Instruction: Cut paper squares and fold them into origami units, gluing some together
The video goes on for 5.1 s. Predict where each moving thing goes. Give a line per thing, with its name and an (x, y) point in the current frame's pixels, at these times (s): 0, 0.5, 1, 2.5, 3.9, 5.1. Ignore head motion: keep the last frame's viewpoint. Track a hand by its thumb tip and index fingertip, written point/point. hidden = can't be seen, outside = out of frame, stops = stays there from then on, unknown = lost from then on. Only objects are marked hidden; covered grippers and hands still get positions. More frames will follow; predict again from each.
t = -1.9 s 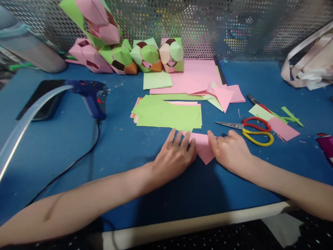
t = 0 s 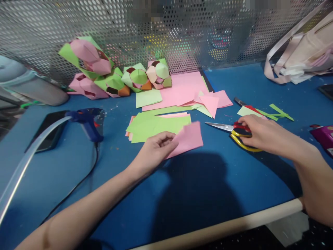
pink paper folded into a triangle: (183, 141) (169, 128) (167, 132) (177, 143) (180, 149) (184, 163)
red and yellow scissors: (237, 132) (224, 140) hidden (219, 159) (216, 160) (214, 162)
left hand: (179, 143)/(179, 142) (167, 132)/(159, 115) (164, 135)/(155, 117) (174, 146)/(165, 120) (178, 152)/(169, 130) (184, 161)/(185, 148)
right hand: (242, 135)/(238, 124) (219, 149)/(211, 134) unknown

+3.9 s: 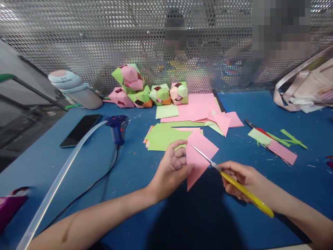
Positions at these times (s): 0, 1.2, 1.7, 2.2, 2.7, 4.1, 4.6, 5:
pink paper folded into a triangle: (197, 162) (199, 175) (199, 177) (199, 178) (198, 177) (173, 141) stops
small pink paper rectangle: hidden (196, 149) (198, 146) (188, 150) (178, 153) (181, 157) (179, 160) (179, 154)
red and yellow scissors: (229, 178) (227, 180) (229, 178) (229, 177) (237, 167) (231, 178) stops
left hand: (196, 165)/(188, 143) (199, 174)/(201, 161) (198, 176)/(202, 163) (199, 176)/(203, 164) (197, 175)/(203, 162) (173, 141)/(169, 126) stops
right hand: (223, 180)/(217, 174) (221, 187)/(213, 173) (224, 187)/(215, 172) (222, 187)/(214, 171) (228, 172)/(223, 160) (191, 161)/(192, 164) (185, 158)/(184, 157) (181, 159)/(176, 157)

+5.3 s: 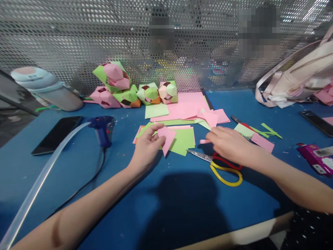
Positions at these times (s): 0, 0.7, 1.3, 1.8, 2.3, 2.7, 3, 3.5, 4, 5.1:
pink paper folded into a triangle: (167, 138) (193, 124) (199, 116) stops
small pink paper rectangle: (205, 142) (226, 137) stops
red and yellow scissors: (217, 165) (217, 165) (214, 164) (223, 157) stops
small green paper piece: hidden hidden (156, 132) (156, 132) (163, 133) (162, 132) (173, 133) (182, 152) (153, 126) (217, 112)
long green paper strip: (174, 141) (174, 141) (170, 140) (173, 145) (177, 146) (177, 146) (177, 146) (177, 146) (173, 148) (171, 160)
left hand: (168, 137)/(165, 126) (184, 142)/(183, 131) (182, 157)/(179, 143) (185, 160)/(184, 151) (172, 143)/(170, 139) (163, 136)/(165, 138) (160, 131)/(162, 135) (181, 151)/(177, 154) (145, 128)/(148, 126) (181, 163)/(187, 160)
right hand: (217, 143)/(212, 145) (196, 125)/(198, 128) (212, 169)/(204, 158) (217, 156)/(215, 150) (200, 170)/(195, 162) (200, 169)/(195, 161) (201, 164)/(195, 153) (201, 147)/(200, 149) (195, 176)/(190, 163) (225, 112)/(224, 110)

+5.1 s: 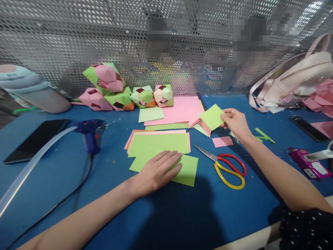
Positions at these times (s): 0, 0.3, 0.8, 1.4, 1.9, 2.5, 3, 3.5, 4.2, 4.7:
long green paper strip: (164, 167) (165, 167) (165, 167) (164, 166) (162, 170) (166, 172) (180, 201) (175, 204) (190, 169) (203, 178)
left hand: (175, 170)/(182, 166) (178, 171)/(183, 168) (182, 185)/(186, 175) (183, 182)/(184, 167) (179, 172)/(181, 159) (178, 170)/(179, 156) (178, 161)/(177, 158) (179, 157)/(177, 158) (171, 155)/(167, 155) (182, 164)/(181, 164)
right hand: (220, 117)/(219, 115) (226, 119)/(225, 113) (220, 121)/(220, 116) (201, 154)/(196, 151) (193, 180)/(182, 166) (189, 169)/(184, 151) (189, 159)/(188, 146) (186, 157)/(186, 147) (212, 162)/(200, 157) (194, 159)/(191, 155)

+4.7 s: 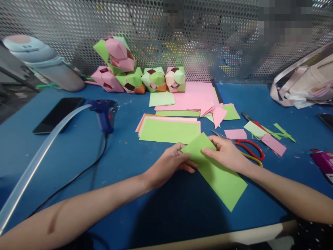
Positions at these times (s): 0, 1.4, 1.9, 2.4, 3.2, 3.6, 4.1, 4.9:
long green paper strip: (214, 169) (219, 178) (218, 180) (217, 180) (218, 179) (218, 179) (219, 180) (222, 181)
left hand: (193, 153)/(191, 152) (183, 151)/(186, 154) (183, 151)/(186, 154) (183, 152)/(186, 154) (183, 152)/(186, 154) (183, 152)/(186, 154) (187, 159)/(193, 158) (197, 175)/(195, 160)
right hand: (205, 149)/(202, 144) (206, 171)/(197, 169) (206, 171)/(198, 170) (205, 171)/(198, 169) (205, 173)/(199, 169) (206, 175)/(201, 171) (207, 175)/(205, 174) (208, 175)/(206, 174)

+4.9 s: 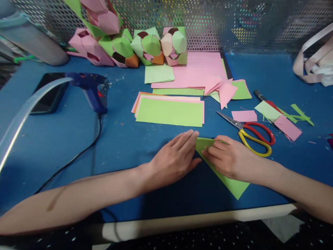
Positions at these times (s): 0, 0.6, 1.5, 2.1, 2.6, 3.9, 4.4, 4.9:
red and yellow scissors: (247, 132) (247, 132) (247, 132) (247, 132) (247, 132) (246, 131) (282, 111) hidden
long green paper strip: (226, 166) (225, 166) (228, 166) (227, 165) (227, 165) (224, 158) (220, 109) (201, 81)
pink paper triangle: (227, 92) (227, 92) (226, 91) (214, 87) (214, 87) (214, 87) (214, 87) hidden
left hand: (199, 158)/(197, 143) (200, 160)/(200, 145) (199, 159)/(195, 144) (198, 159)/(194, 144) (201, 154)/(196, 141) (197, 150)/(205, 141) (196, 117)/(189, 117) (190, 103)/(188, 97)
right hand: (211, 159)/(209, 158) (204, 158)/(199, 141) (228, 93)/(231, 79) (219, 116)/(213, 106) (219, 153)/(218, 139) (253, 138)/(248, 129) (273, 121)/(277, 105) unknown

